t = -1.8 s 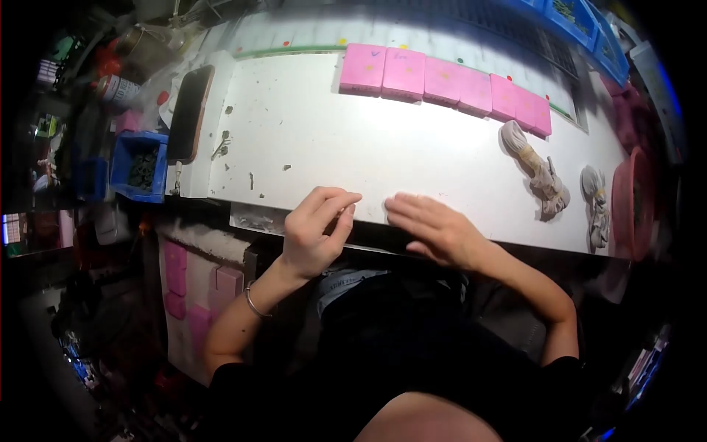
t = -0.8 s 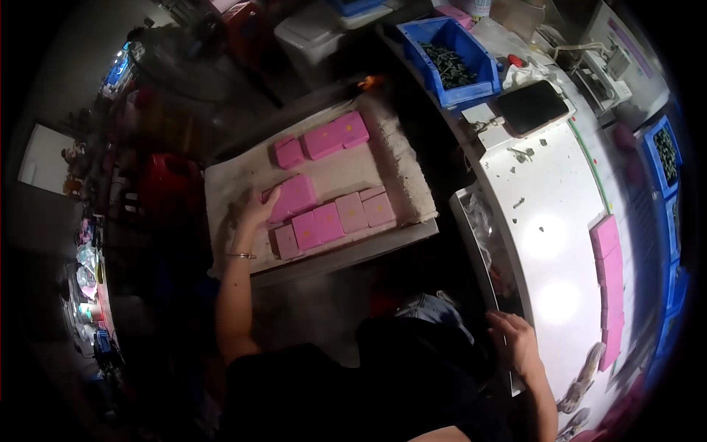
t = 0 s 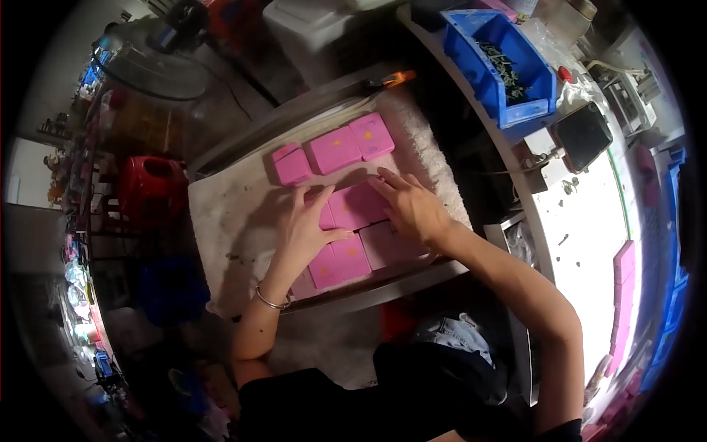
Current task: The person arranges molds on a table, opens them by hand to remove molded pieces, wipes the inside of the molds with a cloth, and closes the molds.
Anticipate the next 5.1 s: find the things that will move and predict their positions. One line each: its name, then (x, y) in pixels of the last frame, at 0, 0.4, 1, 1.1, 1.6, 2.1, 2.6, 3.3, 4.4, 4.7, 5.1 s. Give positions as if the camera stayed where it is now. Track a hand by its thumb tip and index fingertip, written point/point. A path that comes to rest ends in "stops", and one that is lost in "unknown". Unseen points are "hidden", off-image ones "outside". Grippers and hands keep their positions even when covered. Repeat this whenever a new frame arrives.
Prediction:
pink rubber mold block: (380, 197) (375, 194) (391, 196) (394, 196) (407, 198) (428, 207) (616, 345) (609, 343) (603, 340) stops
pink rubber mold block: (351, 207) (348, 203) (347, 213) (345, 223) (384, 203) (398, 207) (603, 317) (610, 316) stops
pink rubber mold block: (323, 213) (321, 209) (325, 204) (325, 204) (360, 208) (369, 208) (597, 300) (611, 294) stops
white drawer with scraps: (524, 304) (524, 304) (524, 304) (524, 304) (524, 304) (524, 304) (524, 304) (515, 321) (508, 329) stops
left hand: (348, 238)/(329, 186) (346, 232)/(333, 182) (333, 215)/(319, 182) (336, 207)/(327, 175) (367, 223)/(365, 169) (375, 233)/(380, 174) (578, 315)/(612, 287) (554, 376)/(558, 373) (586, 262)/(597, 227) (584, 279)/(596, 231) (564, 358)/(590, 320)
right hand: (389, 211)/(374, 177) (380, 221)/(367, 172) (380, 195)/(376, 169) (386, 190)/(382, 164) (419, 205)/(401, 167) (431, 232)/(436, 173) (582, 349)/(621, 325) (589, 351)/(617, 342) stops

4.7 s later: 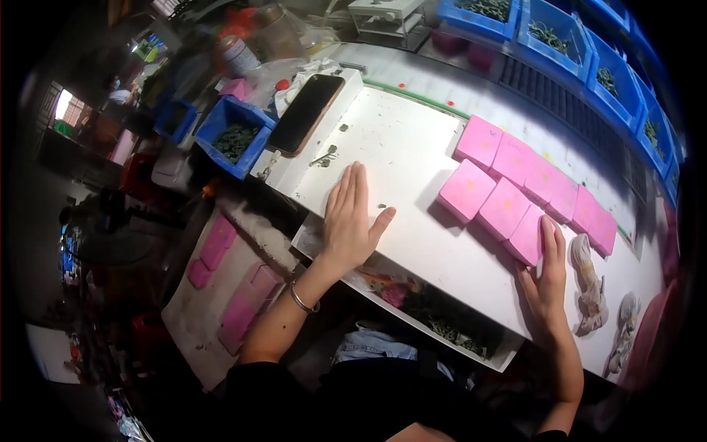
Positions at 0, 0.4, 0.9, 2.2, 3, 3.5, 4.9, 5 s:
pink rubber mold block: (528, 235) (528, 235) (542, 248) (527, 284) (510, 276) (538, 259) (533, 260) (533, 260)
green molded ring with stem: hidden hidden hidden (524, 283) (514, 284) (549, 280) (519, 292) (524, 295)
pink and yellow mold insert: hidden hidden hidden hidden hidden (547, 292) (507, 290) (511, 295)
small pink and yellow mold insert: hidden hidden hidden hidden hidden (557, 260) (548, 285) (553, 278)
left hand: (393, 211)/(360, 166) (451, 299)/(454, 239) (516, 279)/(522, 239) (506, 302)/(526, 250) (496, 291)/(511, 239) (518, 286)/(540, 235) (495, 296)/(513, 272) (500, 305)/(519, 278)
right hand: (526, 266)/(546, 218) (524, 266)/(547, 218) (530, 274)/(572, 237) (532, 309)/(546, 245) (506, 308)/(526, 261) (518, 311)/(560, 252) (556, 282)/(554, 275) (567, 284)/(571, 271)

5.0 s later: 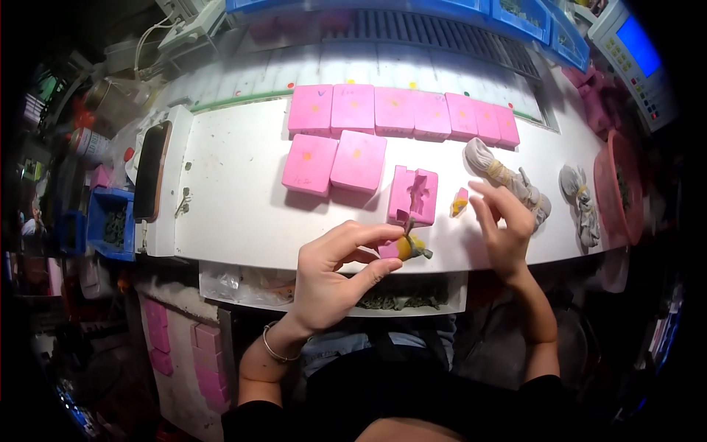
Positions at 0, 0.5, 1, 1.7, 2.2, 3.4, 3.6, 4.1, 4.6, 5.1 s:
green molded ring with stem: (415, 242) (437, 266) (438, 271) (431, 311) (432, 312) (431, 297) (461, 283) (407, 279) (403, 272) (401, 274)
pink and yellow mold insert: (399, 249) (420, 272) (421, 279) (418, 315) (411, 322) (400, 303) (290, 232) (372, 294) (362, 290) (356, 291)
left hand: (393, 264)/(397, 228) (409, 284)/(424, 258) (410, 292)/(419, 270) (404, 329)/(409, 310) (403, 336)/(406, 316) (403, 311)/(400, 287) (286, 246)/(285, 224) (412, 290)/(410, 258) (406, 287)/(401, 256) (408, 286)/(405, 257)
right hand: (476, 199)/(474, 184) (425, 278)/(417, 255) (421, 284)/(417, 261) (419, 332)/(423, 310) (419, 330)/(424, 310) (418, 313)/(415, 295) (464, 297)/(468, 271) (410, 293)/(418, 274) (421, 275)/(423, 268) (429, 275)/(425, 268)

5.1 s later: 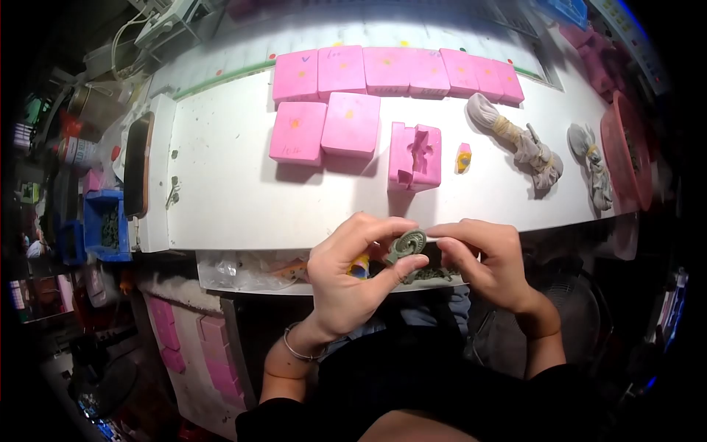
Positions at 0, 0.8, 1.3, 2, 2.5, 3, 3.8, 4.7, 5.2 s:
green molded ring with stem: (409, 244) outside hidden hidden hidden hidden hidden hidden hidden
pink and yellow mold insert: (359, 266) (226, 280) (82, 276) (303, 252) (381, 238) (436, 230) (479, 219) (506, 163) (480, 112)
small pink and yellow mold insert: (463, 158) (463, 158) (463, 158) (463, 158) (463, 165) (476, 222) (485, 224) (510, 152) (500, 129)
left hand: (417, 257)/(412, 224) (338, 180)/(338, 169) (101, 260)/(75, 228) unknown
right hand: (439, 243)/(435, 235) outside unknown

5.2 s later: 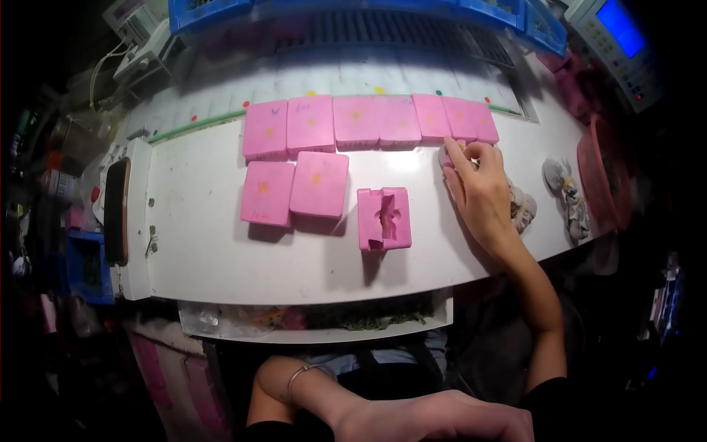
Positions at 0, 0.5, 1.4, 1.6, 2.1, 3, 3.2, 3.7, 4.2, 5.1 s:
pink rubber mold block: (383, 219) (383, 219) (383, 219) (384, 216) (399, 224) (400, 231) stops
pink and yellow mold insert: (451, 162) (454, 163) (464, 173) (447, 175) (430, 212) stops
small pink and yellow mold insert: (471, 182) (461, 161) (475, 176) hidden hidden (434, 209) stops
tied gray cloth bundle: (503, 194) (503, 194) (503, 194) (503, 194) (503, 194) (470, 181) (468, 189) (444, 211) (446, 231) (441, 234)
left hand: outside outside (428, 303)/(406, 262) (393, 232)/(373, 189) (393, 217)/(384, 187) (407, 275)/(391, 191) (413, 270)/(377, 180) (408, 277)/(383, 188) (406, 283)/(391, 196) (410, 279)/(393, 193)
right hand: (449, 173)/(450, 141) (452, 171)/(455, 150) (457, 182)/(460, 158) (436, 181)/(441, 151) (423, 244)/(418, 208) (467, 194)/(459, 158) (475, 210)/(458, 181) (430, 247)/(404, 230) (435, 264)/(401, 241) (434, 263)/(404, 238)

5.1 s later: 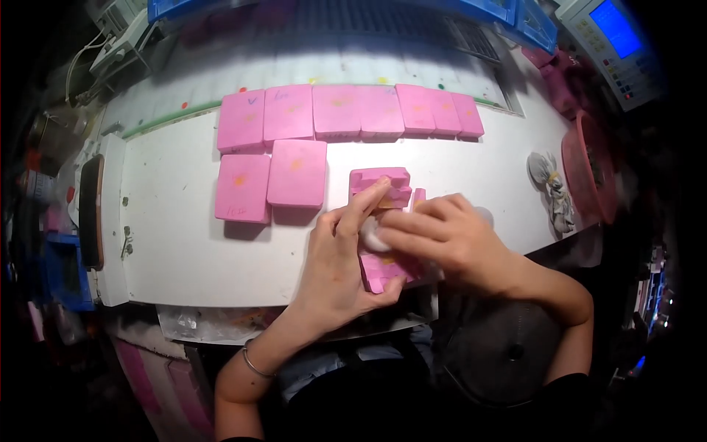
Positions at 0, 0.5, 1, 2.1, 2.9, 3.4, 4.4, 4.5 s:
pink rubber mold block: (382, 227) (386, 229) (393, 228) (387, 238) (389, 231) (383, 245) (346, 222) (346, 227)
pink and yellow mold insert: (420, 199) (420, 199) (433, 218) (399, 251) hidden hidden hidden hidden
tied gray cloth bundle: (428, 230) (500, 215) stops
left hand: (396, 276)/(377, 187) (398, 275)/(375, 191) (403, 262)/(414, 203) (378, 270)/(382, 220) (405, 261)/(382, 189) (376, 274)/(366, 212) (342, 227)/(368, 219) (347, 232)/(364, 226)
right hand: (420, 259)/(389, 234) (455, 231)/(448, 198) (435, 236)/(435, 185) (403, 270)/(398, 223) (395, 251)/(393, 175) (399, 273)/(387, 210) (316, 244)/(319, 216) (311, 247)/(321, 226)

